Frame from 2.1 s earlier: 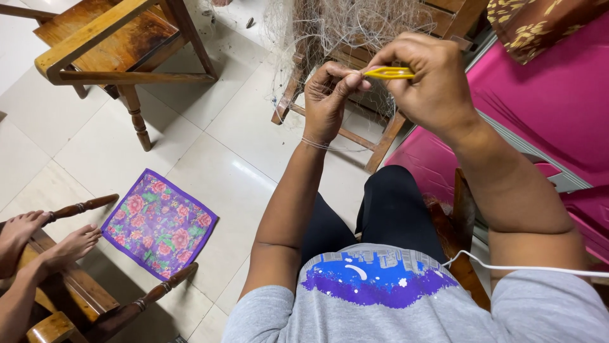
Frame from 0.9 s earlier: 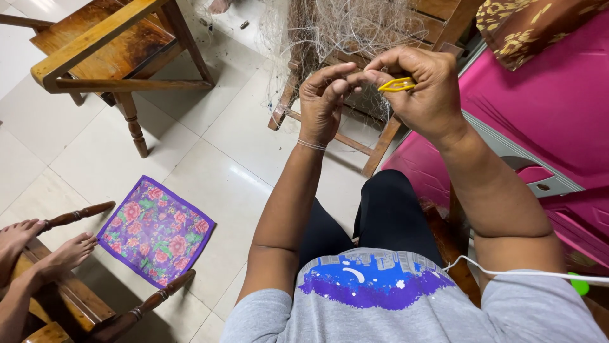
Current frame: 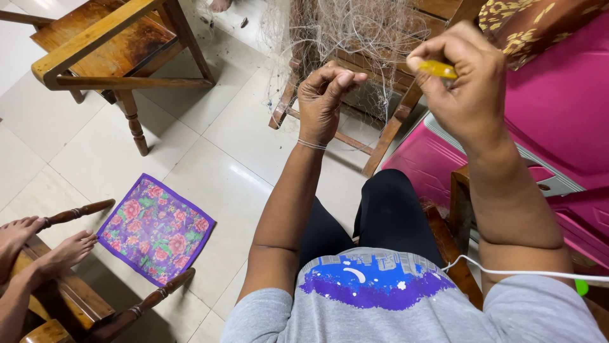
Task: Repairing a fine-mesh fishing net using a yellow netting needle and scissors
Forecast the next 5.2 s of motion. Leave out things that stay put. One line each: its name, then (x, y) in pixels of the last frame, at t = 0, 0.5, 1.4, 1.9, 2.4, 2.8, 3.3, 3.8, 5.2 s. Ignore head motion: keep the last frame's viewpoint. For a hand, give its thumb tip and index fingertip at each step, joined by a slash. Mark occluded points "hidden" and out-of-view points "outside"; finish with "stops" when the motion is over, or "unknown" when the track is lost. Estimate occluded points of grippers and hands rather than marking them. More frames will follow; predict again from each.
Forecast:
yellow netting needle: (438, 70) (403, 107) (406, 71) (420, 69) (458, 68) (433, 79) (437, 79) (437, 78) (434, 82)
fine-mesh fishing net: (347, 33) (352, 34) (348, 32) (352, 29) (365, 33) (359, 28) stops
left hand: (350, 75)/(352, 77) (359, 79)/(364, 80) (342, 71)/(342, 77) (311, 70)/(329, 70) (338, 168)/(369, 69) (361, 67)/(342, 77) (365, 64)/(353, 74) (366, 71)/(354, 79) (383, 79)/(369, 85)
right hand: (416, 56)/(415, 61) (365, 87)/(377, 65) (377, 48)/(379, 58) (400, 42)/(401, 49) (441, 38)/(440, 44) (423, 47)/(423, 54) (424, 49)/(426, 57) (411, 57)/(415, 66) (405, 66)/(409, 69)

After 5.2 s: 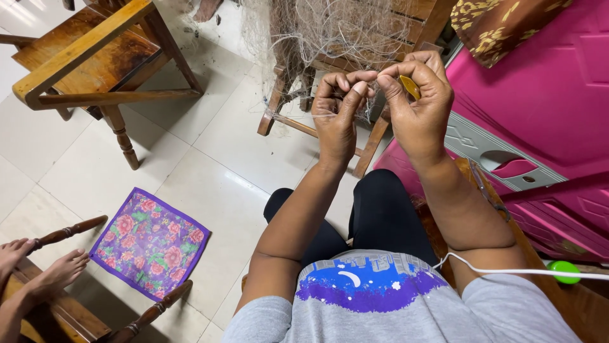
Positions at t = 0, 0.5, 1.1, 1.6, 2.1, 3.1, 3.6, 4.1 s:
yellow netting needle: (410, 87) (413, 85) (420, 62) (422, 73) (423, 58) hidden hidden hidden
fine-mesh fishing net: (333, 36) (331, 31) (314, 23) (312, 27) (315, 29) (284, 46) (279, 45) (276, 43)
left hand: (361, 86)/(347, 92) (365, 77)/(339, 84) (338, 65)/(316, 80) (326, 64)/(311, 93) (329, 67)/(314, 85) (313, 77)/(299, 98) (317, 81)/(300, 102) (318, 82)/(300, 104)
right hand: (380, 72)/(385, 75) (376, 72)/(381, 66) (388, 57)/(373, 44) (390, 61)/(377, 50) (386, 53)/(370, 40) unknown

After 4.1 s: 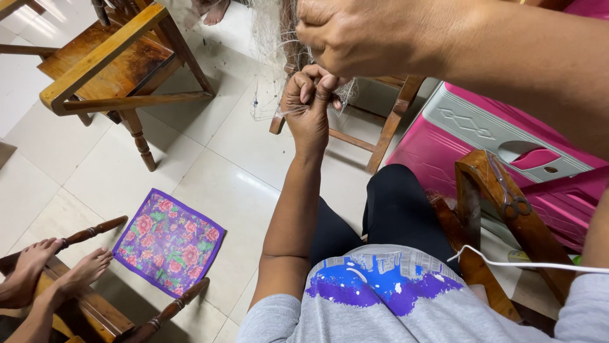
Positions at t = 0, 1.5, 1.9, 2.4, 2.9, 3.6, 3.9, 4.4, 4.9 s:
yellow netting needle: hidden (328, 40) (333, 50) (339, 46) (369, 135) (381, 177) (381, 187) (377, 215) (395, 205)
fine-mesh fishing net: (285, 40) (286, 30) (291, 30) (302, 30) (338, 32) (339, 34) (339, 32) (340, 29) (336, 34)
left hand: (328, 77)/(310, 100) (325, 79)/(305, 105) (330, 79)/(309, 104) (331, 79)/(314, 104) (326, 76)/(307, 99) (320, 78)/(301, 100) (322, 77)/(304, 101) (301, 63)/(289, 88) (293, 65)/(283, 91)
right hand: (316, 42)/(338, 41) (337, 68)/(324, 69) (341, 75)/(315, 71) (322, 88)/(324, 72) (369, 210)/(357, 192) (363, 172)/(349, 159) (335, 207)/(314, 206) (354, 220)/(337, 196) (377, 222)/(343, 217)

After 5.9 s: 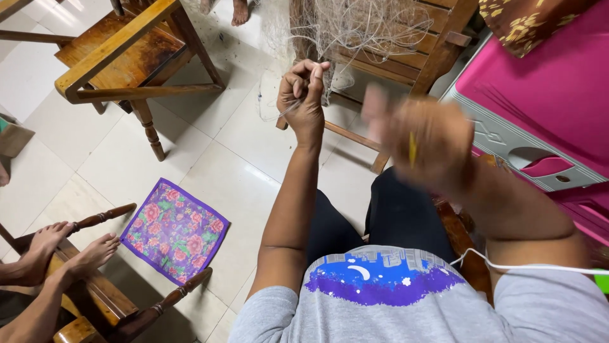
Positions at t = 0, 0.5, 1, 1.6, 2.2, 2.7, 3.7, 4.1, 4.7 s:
yellow netting needle: (413, 148) (382, 65) (378, 67) (354, 75) (357, 123) (407, 112) (415, 157) (389, 209) (377, 218)
fine-mesh fishing net: (344, 29) (334, 32) (330, 34) (334, 29) (343, 29) (342, 32) stops
left hand: (316, 72)/(301, 95) (337, 83)/(319, 106) (340, 85)/(323, 106) (351, 88)/(332, 108) (347, 80)/(330, 102) (333, 78)/(315, 102) (312, 73)/(293, 97) (309, 72)/(292, 96) (334, 101)/(306, 102)
right hand: (370, 128)/(369, 112) (373, 58)/(370, 16) (365, 64)/(368, 22) (331, 107)/(353, 45) (359, 146)/(351, 138) (432, 114)/(435, 108) (402, 158)/(396, 136) (366, 212)/(346, 214) (350, 229)/(332, 234)

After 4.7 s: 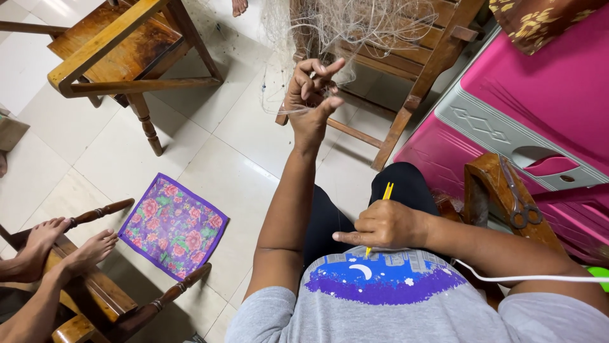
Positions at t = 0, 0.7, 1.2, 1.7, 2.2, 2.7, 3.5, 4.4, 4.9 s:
yellow netting needle: (380, 217) (382, 94) (409, 81) (411, 71) (429, 67) (437, 80) (419, 98) (351, 111) (312, 99)
left hand: (338, 97)/(308, 98) (262, 133)/(320, 111) (263, 131)/(330, 114) (276, 97)/(335, 113) (265, 121)/(336, 116) (344, 91)/(328, 82) (263, 88)/(273, 65) (362, 127)/(364, 110) (289, 95)/(294, 82)
right hand: (352, 228)/(334, 233) (380, 91)/(373, 81) (377, 81)/(381, 83) (380, 90)/(385, 90) (391, 82)/(399, 81) (443, 84)/(431, 78) (425, 103)/(408, 109) (363, 124)/(352, 133) (367, 118)/(369, 101)

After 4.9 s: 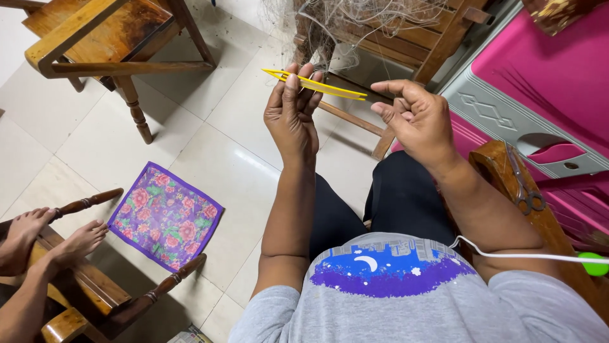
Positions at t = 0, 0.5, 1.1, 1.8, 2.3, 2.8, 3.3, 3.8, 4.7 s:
yellow netting needle: (315, 85) (323, 76) (328, 82) (361, 76) (363, 80) (365, 90) (296, 99) (293, 103) (310, 91)
left hand: (291, 79)/(296, 66) (295, 77)/(299, 64) (297, 77)/(303, 64) (357, 97)/(362, 77) (368, 102)/(360, 91) (370, 102)/(361, 92) (289, 99)/(280, 92) (279, 104)/(272, 97) (286, 88)/(285, 94)
right hand: (373, 104)/(375, 87) (392, 91)/(392, 88) (396, 95)/(394, 93) (372, 74)/(376, 73) (365, 76)/(377, 77) (373, 83)/(375, 85) (363, 108)/(365, 104) (362, 115)/(362, 108) (362, 104)/(363, 102)

